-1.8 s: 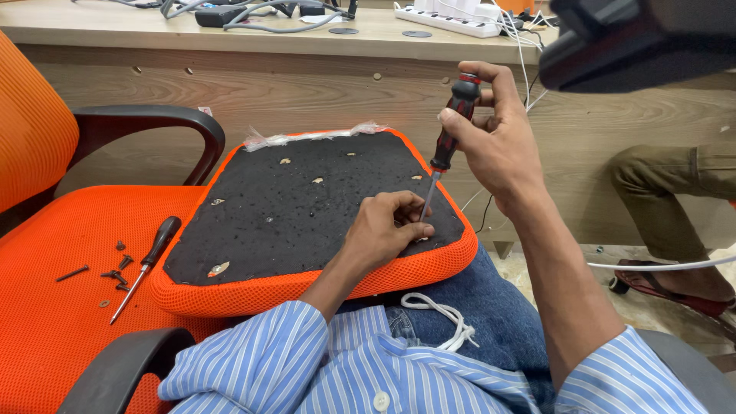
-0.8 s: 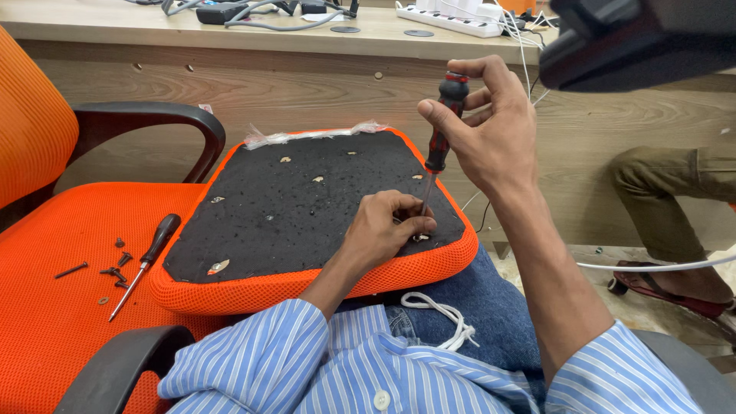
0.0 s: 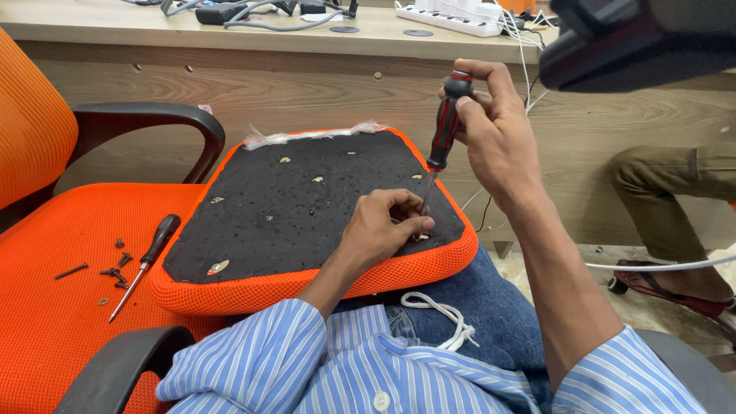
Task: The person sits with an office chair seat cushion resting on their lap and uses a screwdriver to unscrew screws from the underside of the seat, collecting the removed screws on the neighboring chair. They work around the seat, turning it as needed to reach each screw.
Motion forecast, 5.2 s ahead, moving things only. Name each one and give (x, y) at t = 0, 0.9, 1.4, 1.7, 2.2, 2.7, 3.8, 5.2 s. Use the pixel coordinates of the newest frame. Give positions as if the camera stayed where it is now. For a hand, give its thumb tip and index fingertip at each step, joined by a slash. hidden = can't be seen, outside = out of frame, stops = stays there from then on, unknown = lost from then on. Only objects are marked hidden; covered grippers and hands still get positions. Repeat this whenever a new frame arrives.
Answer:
right hand: (460, 98)/(459, 63) (432, 107)/(465, 76) (423, 122)/(461, 71) (452, 103)/(460, 58) (444, 105)/(458, 56) (423, 124)/(469, 72) (445, 109)/(456, 60) (458, 101)/(450, 61)

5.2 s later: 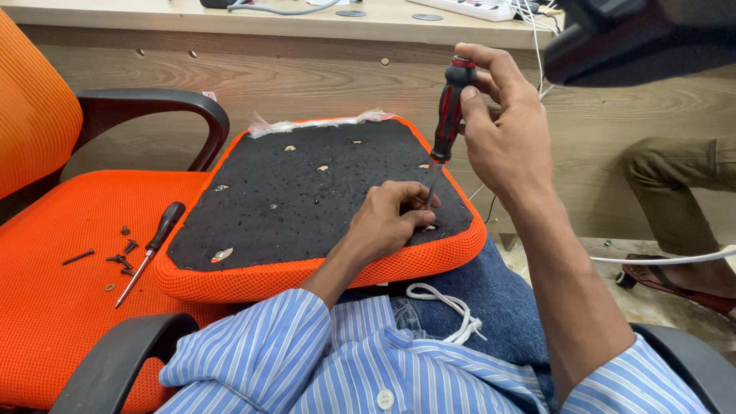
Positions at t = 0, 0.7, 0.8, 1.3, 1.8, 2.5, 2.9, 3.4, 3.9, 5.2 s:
right hand: (466, 89)/(458, 46) (452, 89)/(454, 53) (450, 92)/(472, 68) (455, 90)/(451, 57) (477, 77)/(466, 53) (463, 102)/(473, 54) (435, 121)/(463, 63) (451, 101)/(457, 48) (466, 88)/(462, 48) (431, 108)/(467, 61)

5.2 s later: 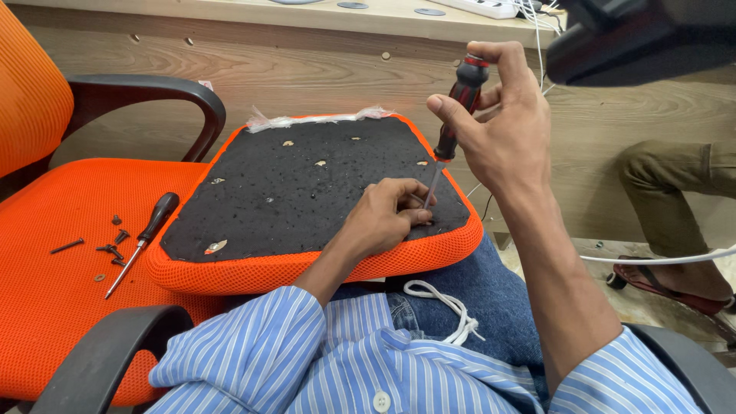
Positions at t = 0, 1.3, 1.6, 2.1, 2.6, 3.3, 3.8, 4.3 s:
right hand: (436, 104)/(474, 58) (451, 96)/(478, 47) (447, 104)/(463, 50) (474, 94)/(476, 47) (434, 100)/(463, 56) (448, 101)/(463, 50) (435, 105)/(475, 61) (457, 107)/(481, 54)

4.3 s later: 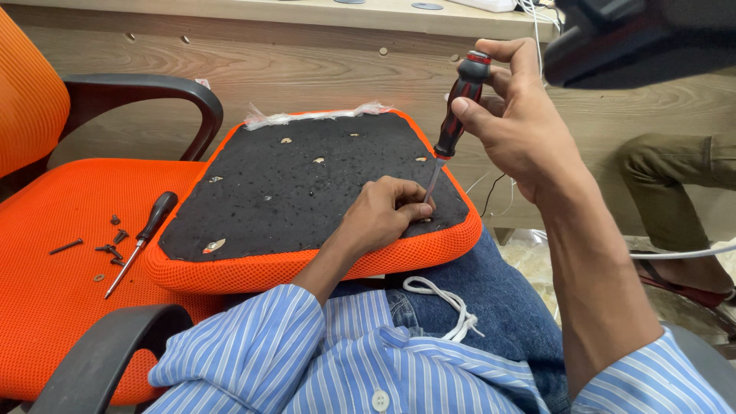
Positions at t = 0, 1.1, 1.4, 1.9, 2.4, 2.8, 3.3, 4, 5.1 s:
red and black screwdriver: (451, 131) (454, 132) (446, 133) (440, 132) (437, 134) (448, 134) (451, 134) (451, 136) (437, 140)
left hand: (426, 209)/(429, 206) (425, 208)/(430, 207) (424, 209)/(430, 210) (424, 208)/(429, 209) (424, 208)/(431, 212) (426, 210)/(432, 212) (429, 216)/(430, 211) (429, 212)/(431, 210) (422, 222)/(419, 228)
right hand: (454, 103)/(479, 49) (452, 108)/(492, 60) (455, 110)/(477, 53) (438, 110)/(446, 46) (437, 107)/(453, 42) (446, 112)/(464, 47) (445, 111)/(470, 50) (448, 107)/(476, 57) (432, 109)/(453, 42)

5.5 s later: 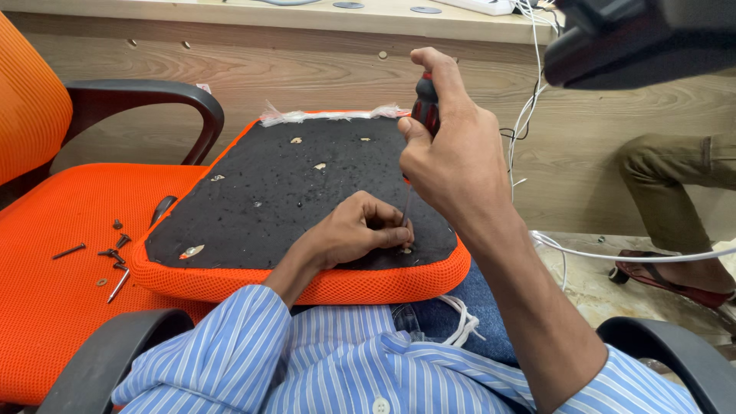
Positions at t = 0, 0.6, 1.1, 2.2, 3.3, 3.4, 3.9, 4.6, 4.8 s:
red and black screwdriver: (417, 147) (422, 126) (383, 131) (283, 181) (281, 200) (271, 200) (184, 198) (118, 206) (112, 213)
left hand: (409, 237)/(411, 240) (398, 210)/(407, 215) (350, 196)/(356, 192) (235, 206)/(237, 198) (216, 214)/(220, 210) (207, 211)/(211, 205) (131, 214)/(130, 206) (82, 262)/(77, 240) (98, 270)/(79, 241)
right hand: (406, 125)/(418, 55) (415, 101)/(441, 79) (378, 115)/(403, 105) (293, 183)/(309, 168) (303, 205)/(321, 200) (294, 208)/(313, 197) (196, 204)/(219, 183) (129, 213)/(143, 200) (116, 217)/(133, 205)

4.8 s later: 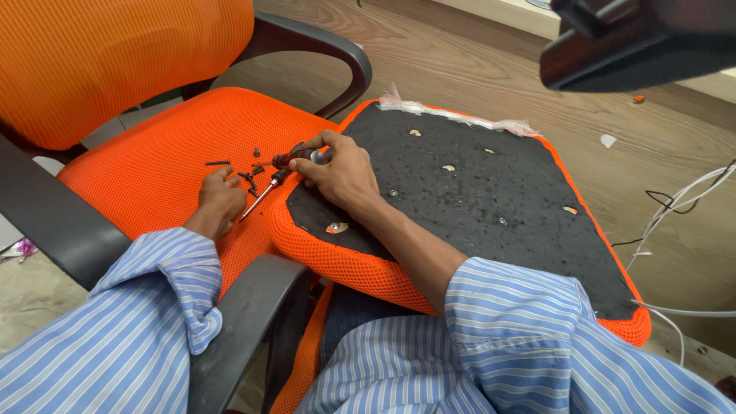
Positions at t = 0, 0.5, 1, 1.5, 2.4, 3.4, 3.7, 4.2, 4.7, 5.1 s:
red and black screwdriver: (290, 159) (289, 169) (296, 163) (304, 163) (397, 138) (571, 207) (575, 220) (581, 249) (610, 228) (678, 215)
orange seat cushion with black underside: (451, 206) (453, 210) (454, 210) (457, 212) (460, 211) (442, 209) (439, 209) (439, 222) (452, 220) (456, 219)
small black screw: hidden hidden (247, 179) (254, 177) hidden (496, 180) (495, 191) (511, 198) (528, 204) (575, 193)
left hand: (236, 198)/(228, 167) (252, 197)/(229, 168) (262, 196)/(242, 171) (267, 181)/(263, 179) (345, 121)/(342, 120) (510, 190)/(504, 189) (509, 202)/(508, 195) (492, 216)/(488, 209) (536, 197)/(520, 207) (579, 194)/(574, 192)
right hand: (293, 164)/(306, 157) (286, 165)/(303, 162) (306, 148)/(314, 152) (321, 146)/(327, 149) (442, 124)/(427, 149) (587, 182)/(588, 212) (586, 202)/(591, 220) (591, 230)/(597, 245) (676, 188)/(662, 225) outside

